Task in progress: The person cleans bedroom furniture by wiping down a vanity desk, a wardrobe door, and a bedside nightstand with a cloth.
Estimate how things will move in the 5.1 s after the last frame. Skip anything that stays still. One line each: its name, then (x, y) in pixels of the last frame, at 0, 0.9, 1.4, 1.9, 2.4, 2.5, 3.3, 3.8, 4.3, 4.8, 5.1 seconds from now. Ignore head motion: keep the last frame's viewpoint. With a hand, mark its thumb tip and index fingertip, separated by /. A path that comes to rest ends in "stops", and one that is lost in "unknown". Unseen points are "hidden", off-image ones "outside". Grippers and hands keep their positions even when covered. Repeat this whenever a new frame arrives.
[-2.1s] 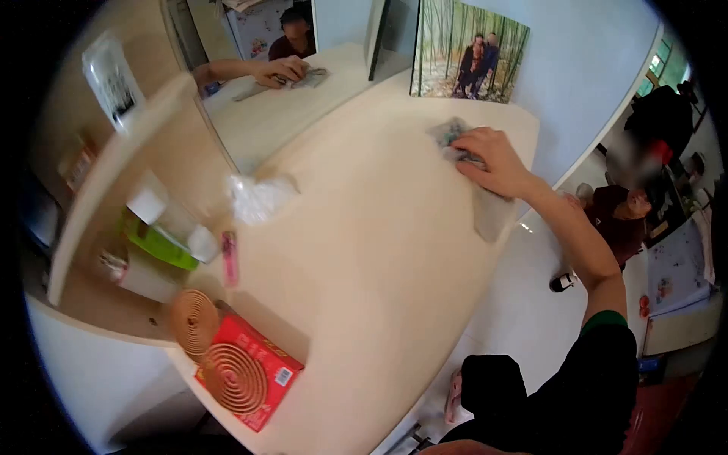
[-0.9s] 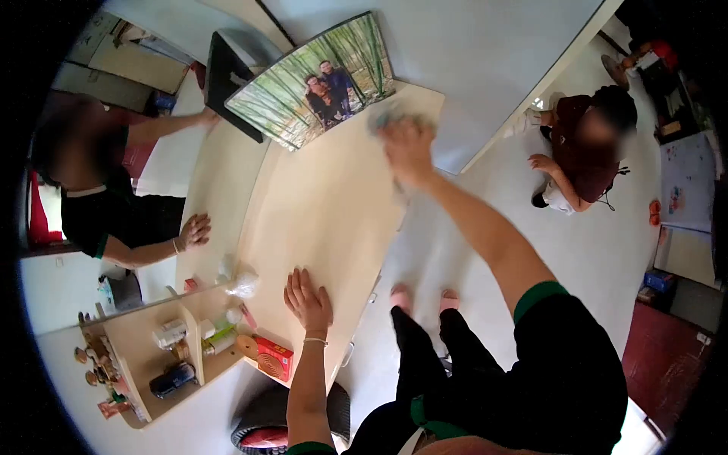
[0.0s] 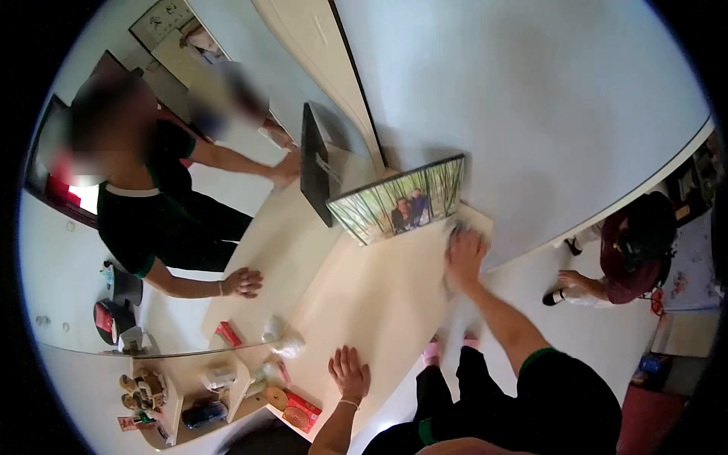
gray cleaning cloth: (457, 241) (426, 289) outside outside (322, 73) (343, 98) (310, 2) (329, 104) hidden (266, 21) (208, 160)
left hand: (365, 365)/(351, 349) (397, 399)/(381, 388) (375, 390)/(371, 385) (386, 373)/(384, 371) (390, 363)/(389, 361) (391, 361)/(391, 359) unknown
right hand: (447, 254)/(455, 235) (425, 290)/(422, 275) unknown

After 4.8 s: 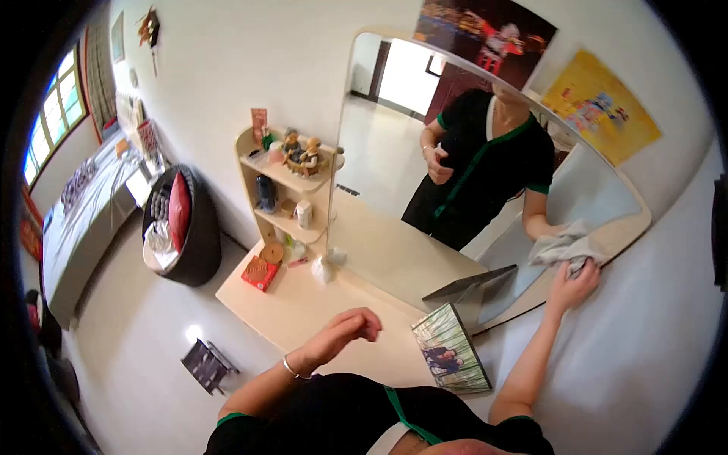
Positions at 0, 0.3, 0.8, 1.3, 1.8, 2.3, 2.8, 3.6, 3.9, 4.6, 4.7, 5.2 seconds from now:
gray cleaning cloth: (569, 250) (490, 250) (295, 295) (288, 292) (307, 233) (321, 230) (301, 200) (298, 206) (283, 198) (329, 240) (325, 226) (281, 195)
small white bottle: (304, 214) (304, 214) (304, 214) (304, 214) (304, 214) (304, 214) (288, 217) (286, 213) (286, 214) (283, 212) (283, 210) (290, 212)
left hand: (361, 318)/(378, 330) (317, 334)/(321, 339) (281, 310)/(284, 294) (273, 299)/(284, 298) (261, 305)/(267, 311) (283, 249)/(279, 236) (287, 223)/(279, 214) (287, 223)/(279, 212) (288, 223)/(281, 212) (289, 224)/(279, 209) (290, 229)/(279, 212) (294, 220)/(287, 207)
right hand: (571, 258)/(588, 255) (496, 255)/(510, 235) (302, 282)/(307, 276) (285, 286)/(297, 274) (302, 247)/(311, 223) (313, 230)/(328, 218) (304, 208)/(314, 191) (307, 203)/(299, 196) (289, 194)/(286, 187) (343, 211)/(344, 204) (337, 209)/(342, 199) (283, 200)/(289, 183)

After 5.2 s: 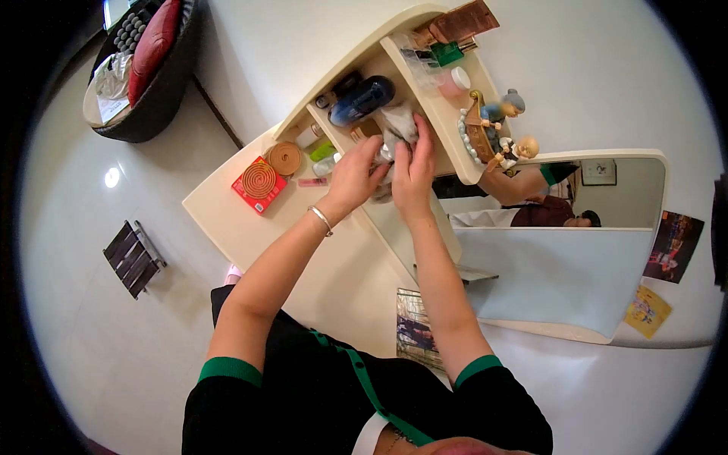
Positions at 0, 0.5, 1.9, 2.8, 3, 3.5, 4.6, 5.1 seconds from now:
gray cleaning cloth: (397, 131) (410, 162) (357, 285) (347, 293) (318, 274) (336, 308) (303, 408) (397, 432)
left hand: (383, 166)/(383, 142) (386, 172)/(390, 147) (359, 285)/(365, 262) (304, 280)/(303, 264) (305, 285)/(305, 271) (312, 298)/(313, 292) (348, 388)/(346, 381) (397, 418)/(409, 407)
right hand: (401, 145)/(418, 122) (416, 171)/(434, 153) (355, 302)/(381, 267) (325, 305)/(346, 286) (311, 289)/(318, 269) (326, 326)/(345, 312) (301, 401)/(302, 401) (392, 436)/(391, 432)

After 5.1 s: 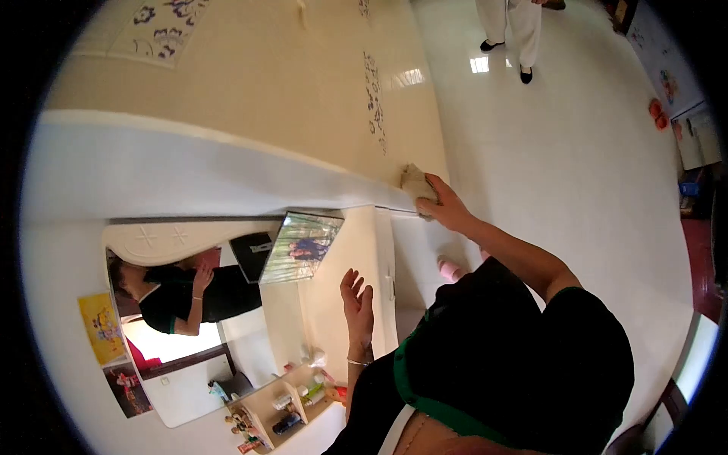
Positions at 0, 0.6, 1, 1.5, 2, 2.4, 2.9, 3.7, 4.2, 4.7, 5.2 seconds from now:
gray cleaning cloth: (416, 185) (309, 102) (297, 57) (179, 6) (326, 12) (305, 9) (306, 20) outside outside outside outside
left hand: (370, 288)/(353, 271) (356, 242)/(328, 219) (333, 187)/(256, 186) (342, 165)/(263, 164) (316, 144)/(242, 158) (318, 146)/(244, 171) (320, 149)/(245, 178) (319, 150)/(245, 173) (316, 146)/(244, 177) (319, 154)/(251, 186) (324, 183)/(279, 183)
right hand: (422, 203)/(425, 183) (329, 147)/(313, 103) (319, 110)/(306, 72) (204, 37)/outside (321, 36)/(320, 23) (308, 20)/(302, 5) (318, 43)/(298, 2) outside outside outside outside

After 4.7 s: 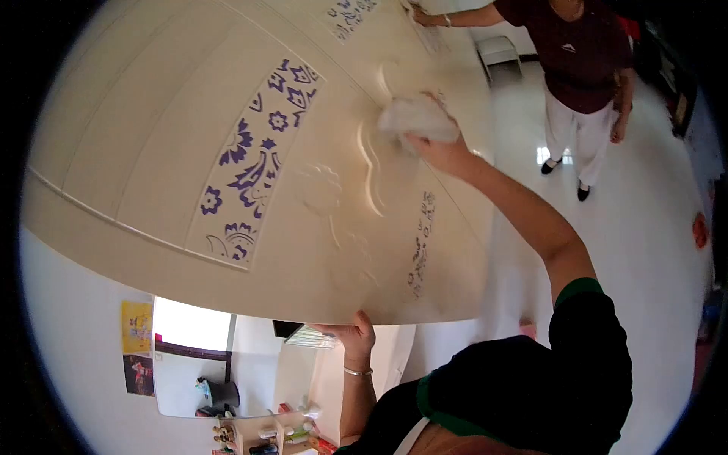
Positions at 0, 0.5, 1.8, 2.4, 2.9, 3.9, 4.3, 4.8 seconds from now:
gray cleaning cloth: (415, 119) (419, 118) (431, 254) (440, 331) (452, 371) (468, 428) (429, 448) outside
left hand: (359, 309)/(301, 316) (359, 317)/(324, 309) (350, 319)/(326, 304) (354, 334)/(353, 326) (460, 419)/(453, 415) outside outside outside
right hand: (406, 141)/(407, 115) (413, 130)/(409, 110) (423, 273)/(426, 250) (431, 339)/(434, 334) (506, 315)/(501, 312) (466, 432)/(460, 426) (432, 451)/(430, 443) outside

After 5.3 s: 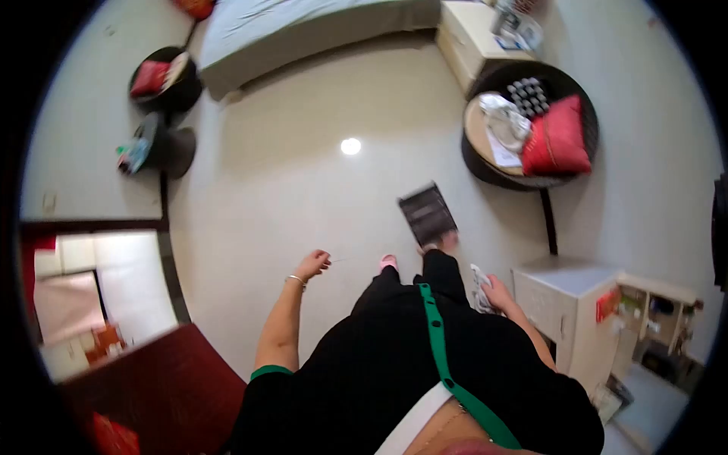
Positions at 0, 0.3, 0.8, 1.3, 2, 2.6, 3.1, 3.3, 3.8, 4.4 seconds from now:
gray cleaning cloth: (481, 290) (487, 251) (491, 188) (449, 176) (450, 116) (453, 74) (450, 36) (450, 39) (433, 40) (433, 42)
left hand: (328, 253)/(328, 256) (344, 194)/(343, 198) (345, 164)/(343, 171) (288, 108)/(288, 115) (334, 85)/(330, 93) (389, 25)/(388, 27) (364, 7)/(361, 6) (352, 39)/(349, 44) (386, 67)/(390, 69) (401, 60)/(404, 61)
right hand: (483, 285)/(486, 279) (493, 279)/(496, 278) (492, 177)/(493, 177) (449, 158)/(455, 163) (447, 108)/(444, 110) (439, 64)/(438, 71) (431, 27)/(424, 37) (434, 34)/(429, 41) (431, 38)/(427, 40) (431, 39)/(429, 42)

